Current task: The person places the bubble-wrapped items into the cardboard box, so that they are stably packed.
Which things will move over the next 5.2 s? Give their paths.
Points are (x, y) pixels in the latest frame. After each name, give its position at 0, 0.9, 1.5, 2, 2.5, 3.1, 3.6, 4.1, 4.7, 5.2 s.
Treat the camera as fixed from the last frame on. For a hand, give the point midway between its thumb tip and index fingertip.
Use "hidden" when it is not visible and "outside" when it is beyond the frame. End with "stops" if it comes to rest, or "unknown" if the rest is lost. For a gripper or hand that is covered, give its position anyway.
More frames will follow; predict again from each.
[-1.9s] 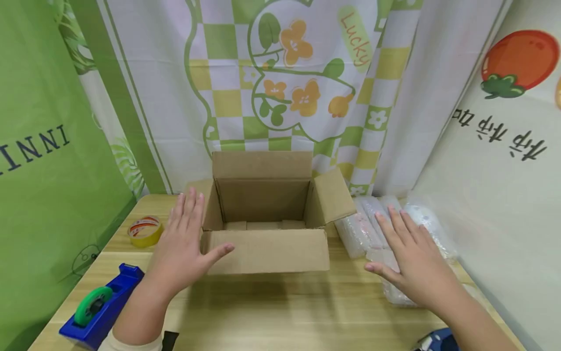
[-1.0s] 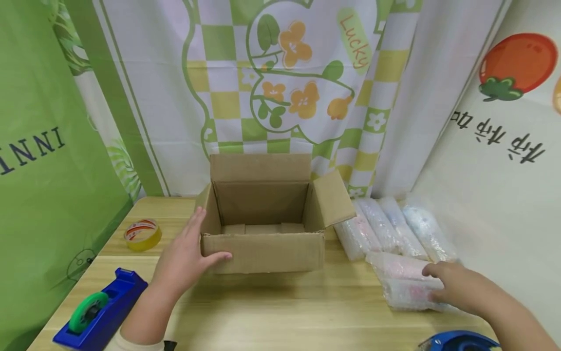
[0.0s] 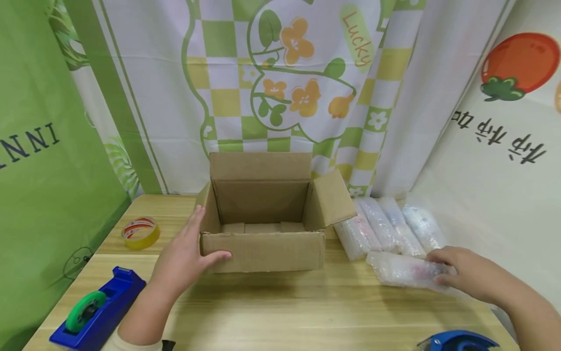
bubble-wrapped item with bright pink mark: (417, 274) (345, 171) (276, 171) (264, 193) (276, 229) stops
right hand: (429, 269) (363, 175) (292, 170) (276, 191) (276, 191) (300, 173) (364, 174) (405, 213) (411, 258) (414, 270)

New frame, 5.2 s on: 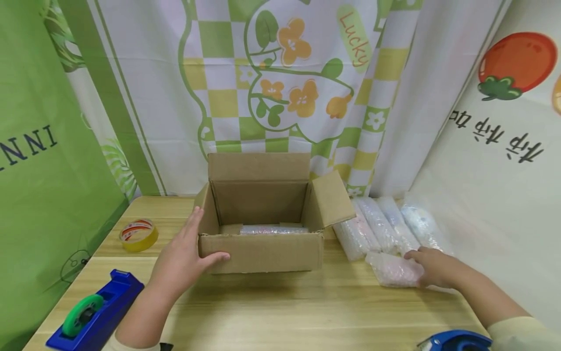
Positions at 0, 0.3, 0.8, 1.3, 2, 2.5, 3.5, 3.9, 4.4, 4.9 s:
pale pink item in loose bubble wrap: (408, 271) (407, 271) (416, 247) (402, 197) (353, 152) (300, 157) (259, 216) hidden hidden hidden
right hand: (413, 270) (413, 270) (420, 246) (416, 202) (367, 157) (315, 158) (270, 214) (278, 209) (315, 179) (364, 174)

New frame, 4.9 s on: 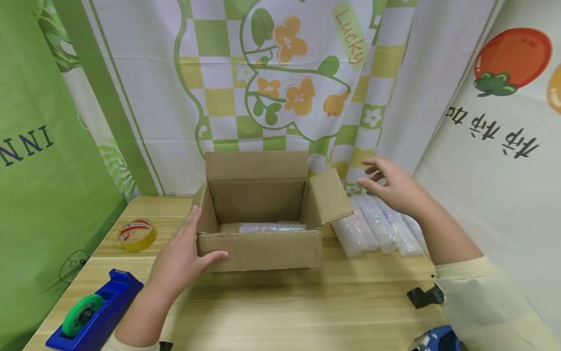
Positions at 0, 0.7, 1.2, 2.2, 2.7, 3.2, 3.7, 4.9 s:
whitish bubble-wrapped roll: (348, 232) (348, 232) (350, 232) (366, 199) (363, 163) (330, 150) (288, 165) (269, 216)
right hand: (361, 171) (361, 223) (362, 237) (386, 204) (391, 172) (362, 156) (321, 164) (307, 172)

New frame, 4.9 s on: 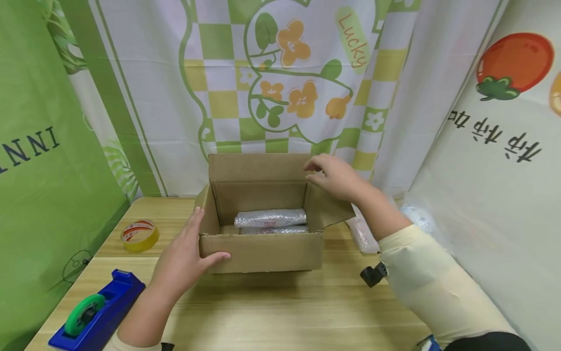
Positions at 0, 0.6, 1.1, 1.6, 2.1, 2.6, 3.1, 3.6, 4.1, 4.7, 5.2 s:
pink bubble-wrapped roll: (362, 231) (362, 231) (362, 231) (363, 230) (363, 230) (368, 215) (364, 180) (349, 157) (305, 163) (269, 214) (274, 228)
right hand: (309, 174) (366, 172) (370, 212) (368, 231) (370, 234) (377, 218) (382, 192) (369, 167) (331, 168) (295, 208) (302, 199)

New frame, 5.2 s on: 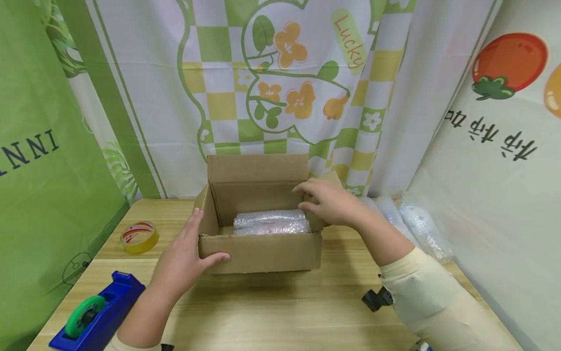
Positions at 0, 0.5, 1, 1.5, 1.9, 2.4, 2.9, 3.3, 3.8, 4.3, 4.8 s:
long white bubble-wrapped roll: (371, 208) (371, 208) (371, 208) (371, 208) (379, 225) (379, 221) (376, 198) (367, 175) (331, 156) (284, 174) (263, 209)
right hand: (300, 199) (361, 164) (382, 197) (384, 220) (386, 228) (390, 223) (389, 199) (383, 177) (351, 159) (308, 173) (285, 200)

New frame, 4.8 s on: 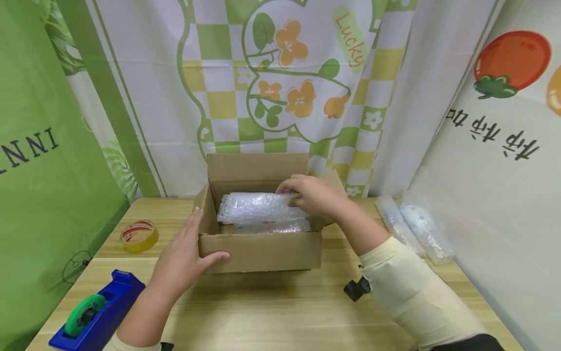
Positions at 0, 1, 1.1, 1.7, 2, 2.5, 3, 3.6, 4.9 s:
slim bluish bubble-wrapped roll: (399, 225) (399, 225) (399, 225) (399, 225) (399, 225) (399, 223) (400, 223) (385, 176) (261, 218)
right hand: (285, 200) (347, 157) (359, 159) (392, 190) (400, 210) (404, 231) (406, 230) (390, 191) (290, 218)

